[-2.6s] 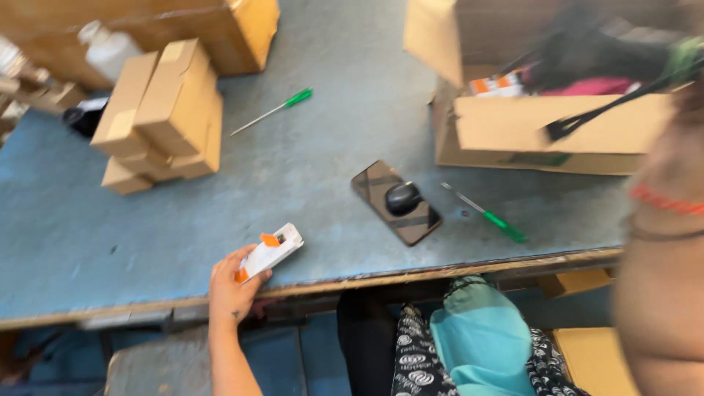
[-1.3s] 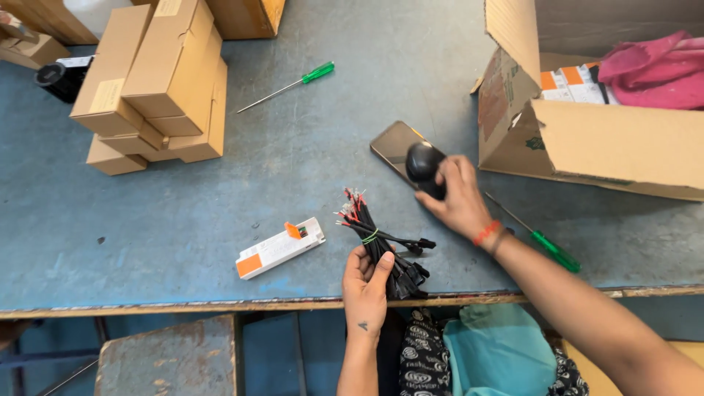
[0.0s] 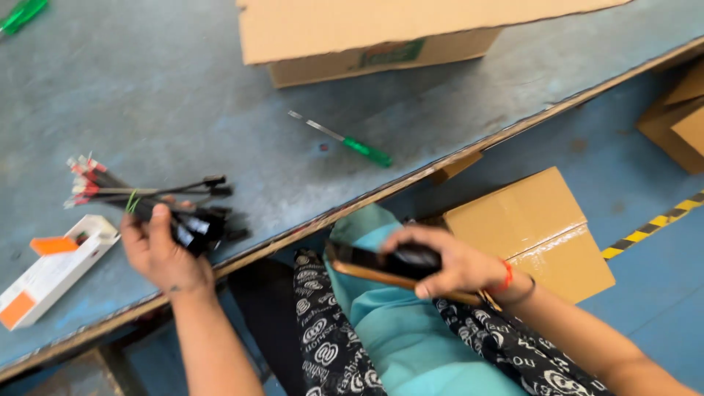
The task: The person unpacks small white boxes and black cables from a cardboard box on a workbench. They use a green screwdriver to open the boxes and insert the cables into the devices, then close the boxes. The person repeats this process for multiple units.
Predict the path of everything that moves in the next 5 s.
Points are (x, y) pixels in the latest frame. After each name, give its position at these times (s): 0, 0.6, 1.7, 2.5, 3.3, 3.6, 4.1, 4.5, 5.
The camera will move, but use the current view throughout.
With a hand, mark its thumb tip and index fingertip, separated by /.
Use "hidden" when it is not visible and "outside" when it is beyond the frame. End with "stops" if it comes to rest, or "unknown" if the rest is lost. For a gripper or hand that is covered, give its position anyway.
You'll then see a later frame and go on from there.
white and orange LED driver: (55, 273) (55, 273) (55, 273) (55, 273) (55, 273) (55, 273) (55, 273) (121, 252) (175, 219)
bundle of black cables: (160, 211) (228, 216) (220, 199) (218, 212) (266, 175) (293, 129) (304, 83) stops
large open cardboard box: (401, 27) (401, 27) (401, 27) (401, 27) outside outside (355, 12) stops
short black cable with connector: hidden hidden hidden hidden hidden hidden (265, 181) (299, 124) (280, 204)
left hand: (162, 209)/(147, 199) (230, 222)/(213, 208) (195, 178)/(190, 167) (196, 203)/(175, 190) (240, 170)/(174, 147) (269, 119)/(223, 96) (149, 210)/(107, 206) (184, 236)/(126, 219) (226, 226)/(217, 215)
right hand: (418, 289)/(389, 245) (405, 150)/(411, 141) (230, 169)/(228, 157) (231, 193)/(221, 187) (351, 98)/(345, 89) (334, 26)/(327, 21) (279, 176)/(275, 168) (293, 127)/(291, 120) (288, 207)/(287, 206)

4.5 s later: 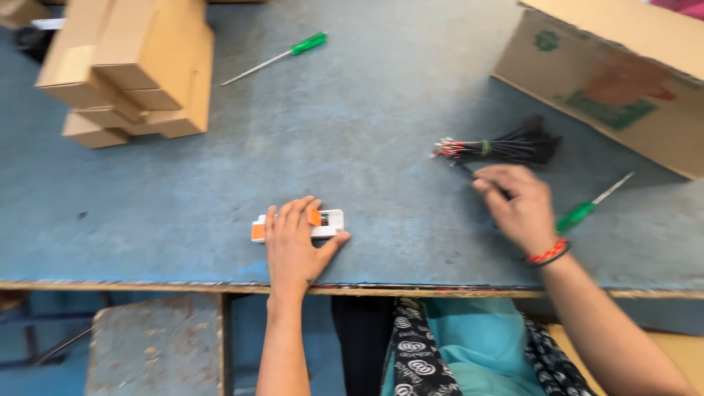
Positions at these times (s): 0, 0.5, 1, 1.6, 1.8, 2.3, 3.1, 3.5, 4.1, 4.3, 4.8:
white and orange LED driver: (299, 224) (348, 217) (348, 217) (348, 217) (348, 217) (348, 217) (434, 200) (429, 217) (463, 235) stops
green-handled screwdriver: (591, 205) (591, 205) (591, 205) (591, 205) (591, 205) (591, 205) (591, 205) (591, 205) (591, 205) (591, 205) (665, 224)
short black cable with connector: (487, 183) (436, 242) (436, 243) (432, 252) (435, 263) (343, 279) (367, 243) (364, 245) (383, 246) stops
left hand: (347, 234)/(315, 202) (390, 241)/(382, 228) (408, 240)/(408, 234) (403, 240)/(407, 239) (409, 238)/(412, 238) (363, 268)/(362, 258) (393, 224)/(389, 218) (394, 226)/(389, 223) (424, 241)/(416, 243) stops
right hand: (481, 183)/(480, 177) (444, 249)/(440, 246) (418, 246)/(411, 233) (416, 241)/(414, 243) (421, 234)/(421, 238) (392, 226)/(382, 210) (423, 222)/(429, 206) (431, 237)/(426, 200) (517, 221)/(518, 196) (579, 220)/(560, 195) (643, 220)/(648, 208)

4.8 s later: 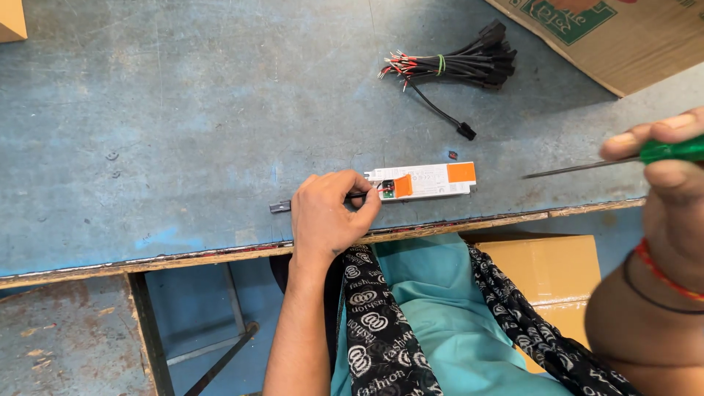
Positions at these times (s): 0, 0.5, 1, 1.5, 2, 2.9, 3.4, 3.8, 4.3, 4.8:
green-handled screwdriver: (649, 156) (478, 173) (451, 173) (450, 180) (447, 177) (448, 174) (446, 177) (445, 177) (443, 176) (443, 182)
short black cable with connector: (326, 200) (328, 198) (328, 198) (329, 198) (329, 198) (332, 194) (337, 191) stops
left hand: (375, 190)/(364, 195) (378, 189)/(366, 195) (379, 188)/(368, 195) (380, 188)/(368, 195) (380, 189)/(369, 195) (384, 188)/(373, 193) (388, 189)/(375, 194) stops
right hand: (633, 153)/(642, 138) (455, 179)/(539, 113) (440, 181)/(507, 128) (436, 188)/(500, 139) (440, 184)/(503, 135) (432, 184)/(484, 145) (425, 188)/(474, 147) (424, 187)/(474, 147) (422, 186)/(470, 146) (418, 192)/(467, 158)

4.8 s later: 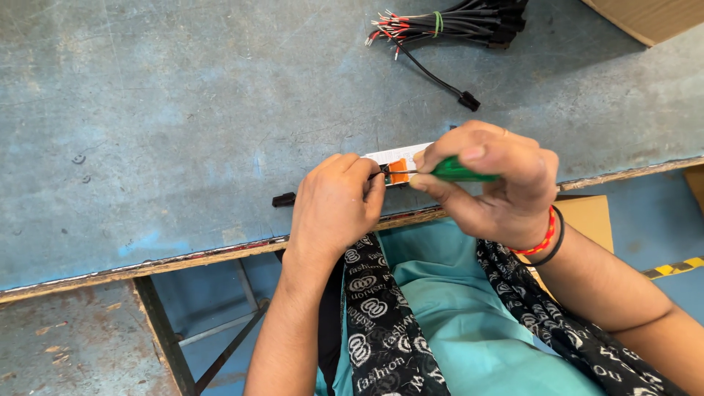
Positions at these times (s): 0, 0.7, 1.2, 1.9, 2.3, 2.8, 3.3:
green-handled screwdriver: (439, 171) (431, 158) (429, 172) (444, 150) (442, 148) (450, 148) (449, 154)
short black cable with connector: (329, 188) (324, 190) (328, 189) (329, 190) (329, 188) (336, 199) (339, 201)
right hand: (412, 182)/(463, 144) (411, 168)/(453, 118) (405, 184)/(447, 150) (425, 157)/(486, 108) (424, 156)/(486, 104) (428, 154)/(494, 107) (429, 160)/(497, 118)

